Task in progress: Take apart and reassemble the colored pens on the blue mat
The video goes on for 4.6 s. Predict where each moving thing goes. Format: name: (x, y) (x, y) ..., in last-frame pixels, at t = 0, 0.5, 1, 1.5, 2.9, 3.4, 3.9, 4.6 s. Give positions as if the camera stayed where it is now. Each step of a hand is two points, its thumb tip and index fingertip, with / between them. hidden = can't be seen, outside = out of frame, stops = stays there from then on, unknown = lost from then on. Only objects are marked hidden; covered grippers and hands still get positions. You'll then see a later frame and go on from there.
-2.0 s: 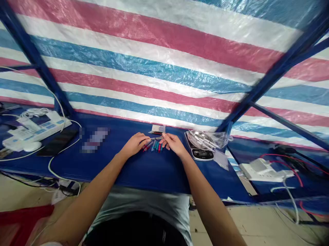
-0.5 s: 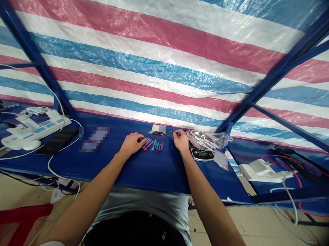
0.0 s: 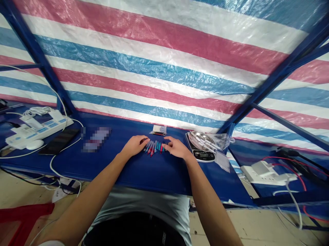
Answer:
clear pen barrel with gray end: (153, 146) (153, 146) (153, 146) (153, 146) (151, 147) (152, 139) (162, 131) (163, 131)
red ink refill: (158, 134) (158, 134) (159, 133) (163, 134) (143, 127) (145, 128) (150, 133) (151, 135)
red pen grip tip: (152, 152) (152, 152) (152, 152) (152, 152) (149, 153) (151, 143) (157, 132) (157, 133)
left hand: (149, 140)/(150, 141) (146, 138)/(146, 139) (149, 143)/(148, 139) (144, 138)/(147, 138) (142, 132)/(143, 127) (143, 132)/(145, 131) (147, 135)/(148, 135) (149, 137)/(151, 135)
right hand: (164, 144)/(163, 139) (165, 135)/(164, 136) (164, 136)/(165, 136) (166, 137)/(165, 137) (149, 155)/(150, 140) (151, 143)/(152, 136) (164, 131)/(159, 130) (166, 128)/(158, 133)

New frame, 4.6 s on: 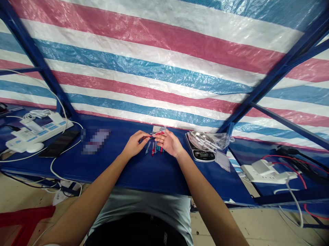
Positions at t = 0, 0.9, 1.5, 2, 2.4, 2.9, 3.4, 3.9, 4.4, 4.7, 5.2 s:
red ink refill: (151, 136) (149, 132) (145, 127) (150, 133) (151, 135) hidden hidden hidden hidden hidden hidden
left hand: (149, 138)/(152, 136) (147, 135)/(148, 133) (136, 127)/(137, 127) (146, 136)/(148, 134) (147, 138)/(151, 135) (147, 137)/(150, 136) (147, 138)/(150, 136) (149, 137)/(148, 131) (143, 136)/(147, 135) (144, 137)/(148, 135) (147, 141)/(152, 132)
right hand: (166, 129)/(158, 134) (174, 126)/(165, 130) (173, 127)/(165, 130) (167, 129)/(159, 132) (164, 130)/(157, 133) (161, 133)/(157, 134) (161, 133)/(157, 134) (165, 129)/(160, 133) (173, 127)/(168, 130) (172, 127)/(169, 130) (166, 130)/(163, 134)

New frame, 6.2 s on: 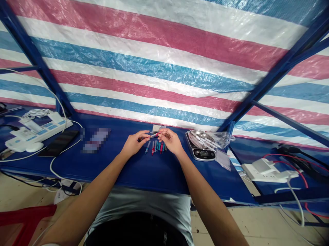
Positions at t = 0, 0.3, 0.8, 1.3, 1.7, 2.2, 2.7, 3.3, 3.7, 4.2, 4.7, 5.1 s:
clear pen barrel with gray end: (152, 136) (151, 136) (143, 134) (134, 124) (131, 123) (130, 123) (132, 124) (139, 128) (133, 127) (135, 134) (140, 134) (140, 134)
red ink refill: hidden hidden (153, 134) (148, 132) (147, 132) (147, 130) (148, 133) (149, 135) (152, 133) (154, 132) (159, 128) (161, 126)
red pen grip tip: (158, 135) (158, 135) (158, 135) (156, 136) (156, 136) (155, 134) (156, 136) (153, 137) (158, 135) (159, 135) (163, 133) (165, 131)
left hand: (149, 139)/(150, 132) (150, 139)/(150, 133) (145, 135)/(145, 128) (137, 127)/(137, 125) (135, 126)/(134, 123) (134, 125)/(134, 123) (137, 127)/(136, 125) (145, 133)/(143, 130) (134, 127)/(133, 125) (141, 132)/(138, 128) (161, 152)/(164, 144) (164, 153)/(165, 141)
right hand: (159, 136)/(159, 132) (159, 136)/(159, 133) (159, 136)/(159, 134) (158, 138)/(158, 136) (158, 139)/(157, 136) (159, 138)/(158, 136) (158, 139)/(158, 136) (155, 140)/(151, 136) (158, 137)/(155, 134) (159, 137)/(156, 133) (163, 133)/(161, 131) (165, 132)/(163, 130)

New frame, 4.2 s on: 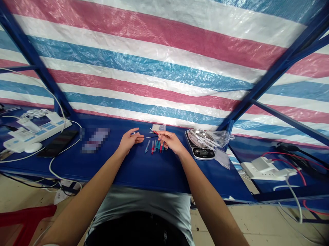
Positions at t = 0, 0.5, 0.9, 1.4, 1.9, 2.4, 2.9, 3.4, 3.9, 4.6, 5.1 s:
red pen barrel: (161, 146) (161, 146) (161, 145) (142, 132) (142, 133) (141, 133) (145, 135) (145, 134) (146, 133) (147, 134) (136, 133)
red ink refill: (154, 132) (159, 128) (160, 126) (154, 132) (153, 133) (149, 135) hidden hidden hidden hidden hidden
red pen grip tip: (159, 135) (163, 132) (165, 131) (160, 135) (160, 135) (154, 137) (153, 138) (152, 136) (153, 136) (153, 137) hidden
left hand: (141, 132)/(138, 127) (161, 151)/(163, 143) (164, 152)/(165, 141) (146, 132)/(146, 128) (147, 133)/(147, 130) (148, 135)/(146, 132) (150, 137)/(150, 134) (149, 136)/(149, 132) stops
right hand: (159, 136)/(156, 133) (163, 132)/(161, 130) (165, 131)/(163, 129) (160, 136)/(157, 133) (160, 136)/(156, 134) (157, 138)/(152, 136) (154, 139)/(152, 137) (153, 138)/(152, 137) (152, 139)/(153, 138) (153, 137)/(153, 141) (161, 136)/(157, 135)

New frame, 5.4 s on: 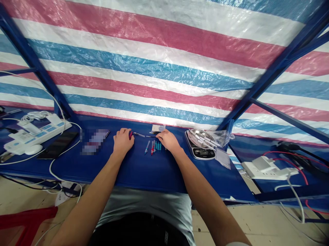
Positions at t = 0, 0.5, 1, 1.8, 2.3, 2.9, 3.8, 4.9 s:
clear pen barrel with gray end: (139, 135) (143, 135) (143, 134) (145, 136) (141, 134) (141, 133) (149, 135) (152, 140)
dark ink refill: (153, 134) (157, 133) (152, 132) (152, 132) (144, 123) (146, 125) (154, 133) hidden
gray pen grip tip: hidden hidden hidden hidden hidden (158, 143) (161, 132) (158, 140)
left hand: (134, 136)/(133, 130) (144, 136)/(148, 134) (145, 134)/(148, 131) (147, 138)/(150, 132) (143, 131)/(145, 126) (144, 131)/(146, 133) (149, 137)/(152, 137) (151, 143)/(155, 139)
right hand: (159, 137)/(155, 138) (165, 138)/(161, 136) (160, 136)/(154, 131) (159, 136)/(155, 124) (156, 156)/(155, 142) (155, 150)/(157, 139) (166, 136)/(163, 131) (160, 140)/(157, 138)

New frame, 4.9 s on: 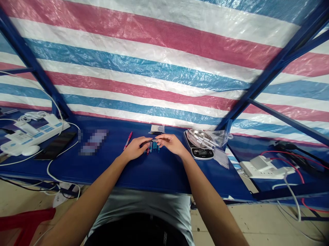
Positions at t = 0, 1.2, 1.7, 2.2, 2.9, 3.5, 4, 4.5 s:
clear pen barrel with gray end: (151, 140) (145, 136) (144, 133) (140, 131) (135, 132) (132, 133) stops
gray pen grip tip: (157, 140) (156, 136) (154, 134) (149, 135) hidden hidden hidden hidden
left hand: (150, 143)/(153, 140) (148, 139)/(145, 130) (145, 134)/(145, 132) (142, 132)/(140, 126) (138, 135)/(140, 131) (144, 141)/(148, 137) (144, 138)/(145, 129) (146, 138)/(149, 131)
right hand: (159, 140)/(156, 138) (159, 138)/(158, 135) (158, 132)/(155, 142) (157, 133)/(154, 140) (161, 136)/(158, 135) (163, 139)/(161, 138) (161, 139)/(157, 139) (157, 139)/(159, 134)

